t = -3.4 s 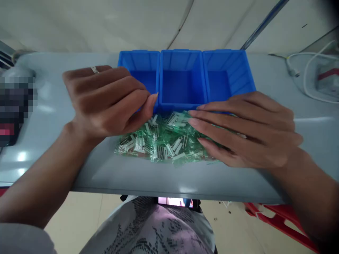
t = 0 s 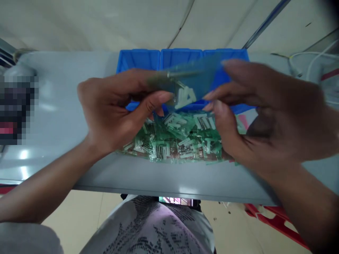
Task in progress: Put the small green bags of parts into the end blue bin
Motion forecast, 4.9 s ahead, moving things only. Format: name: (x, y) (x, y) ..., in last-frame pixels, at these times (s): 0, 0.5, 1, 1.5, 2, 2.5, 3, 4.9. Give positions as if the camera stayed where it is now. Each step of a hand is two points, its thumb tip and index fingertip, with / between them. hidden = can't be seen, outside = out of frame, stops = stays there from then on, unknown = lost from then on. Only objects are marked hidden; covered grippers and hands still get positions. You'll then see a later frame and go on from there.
small green bag of parts: (185, 85) (176, 73) (227, 85) (216, 97) (218, 93) (220, 89) stops
small green bag of parts: (179, 124) (179, 124) (179, 124) (179, 124) (179, 124) (178, 116) (200, 93) (240, 66)
left hand: (171, 99)/(176, 87) (167, 85)/(166, 52) (145, 67)/(144, 45) (163, 99)/(173, 95) (165, 107)/(171, 106) (163, 105)/(173, 103) (156, 97)/(182, 71) (174, 95)/(188, 49)
right hand: (209, 111)/(205, 73) (208, 96)/(207, 57) (238, 81)/(239, 72) (219, 106)/(214, 89) (198, 135)/(194, 111) (201, 142)/(182, 134) (223, 102)/(233, 68) (232, 79)/(226, 72)

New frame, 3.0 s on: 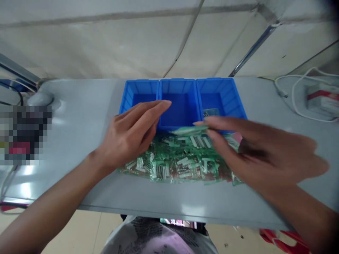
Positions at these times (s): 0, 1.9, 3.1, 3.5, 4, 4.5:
small green bag of parts: (190, 131) (220, 109) (209, 112) (208, 117) stops
left hand: (156, 124)/(176, 107) (169, 130)/(179, 97) (159, 121)/(166, 108) (159, 121)/(167, 110) (161, 123)/(169, 112) (162, 122)/(169, 113)
right hand: (213, 130)/(216, 108) (218, 112)/(214, 105) (219, 125)/(207, 116) (222, 124)/(211, 117) (217, 135)/(206, 120) (191, 166)/(177, 154)

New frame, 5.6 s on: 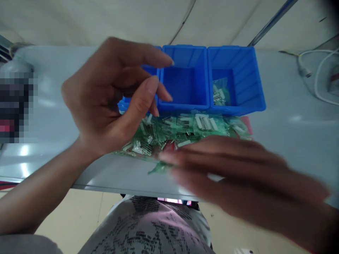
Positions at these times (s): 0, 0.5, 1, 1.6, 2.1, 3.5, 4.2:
small green bag of parts: (162, 166) (190, 90) (214, 84) (194, 97) (258, 47) (220, 81) (220, 81)
left hand: (162, 93)/(169, 65) (170, 97)/(167, 85) unknown

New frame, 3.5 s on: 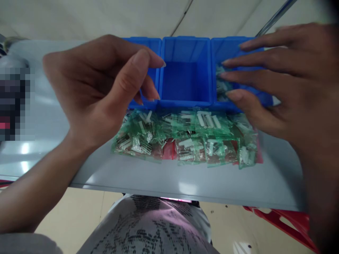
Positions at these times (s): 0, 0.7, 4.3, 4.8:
small green bag of parts: (224, 83) (224, 83) (244, 81) (232, 89)
left hand: (153, 59)/(160, 64) (163, 110)/(177, 91) outside/(176, 238) (160, 206)/(159, 194)
right hand: (228, 105)/(219, 87) (209, 112)/(203, 98) (262, 80)/(261, 53) (265, 82)/(240, 69)

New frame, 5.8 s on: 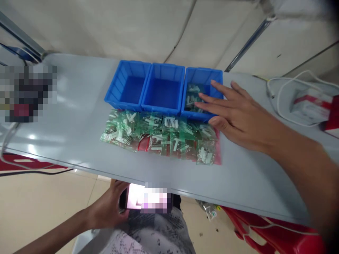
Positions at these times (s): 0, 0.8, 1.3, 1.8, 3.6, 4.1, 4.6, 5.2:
smartphone with lit screen: (147, 198) (136, 190) (139, 193) (134, 192) (132, 179) (132, 179) hidden hidden
left hand: (122, 205)/(132, 183) (128, 193)/(129, 185) (124, 198)/(123, 191) (119, 194)/(119, 187) unknown
right hand: (210, 118)/(196, 103) (221, 105)/(206, 96) (240, 106)/(217, 102) unknown

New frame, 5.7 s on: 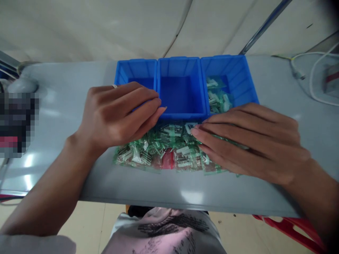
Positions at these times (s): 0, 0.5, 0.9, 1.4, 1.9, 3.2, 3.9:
smartphone with lit screen: hidden hidden (162, 209) (159, 210) (159, 210) (167, 223) (167, 223)
left hand: (155, 113)/(160, 105) (156, 233)/(162, 216) (142, 213)/(150, 202) (141, 216)/(139, 206) (144, 213)/(143, 204) (153, 147)/(165, 115) (164, 78)/(167, 77)
right hand: (200, 142)/(197, 135) (204, 138)/(202, 135) (206, 140)/(186, 143) (205, 140)/(193, 144) (206, 135)/(200, 138) (211, 125)/(205, 113) (208, 121)/(200, 110)

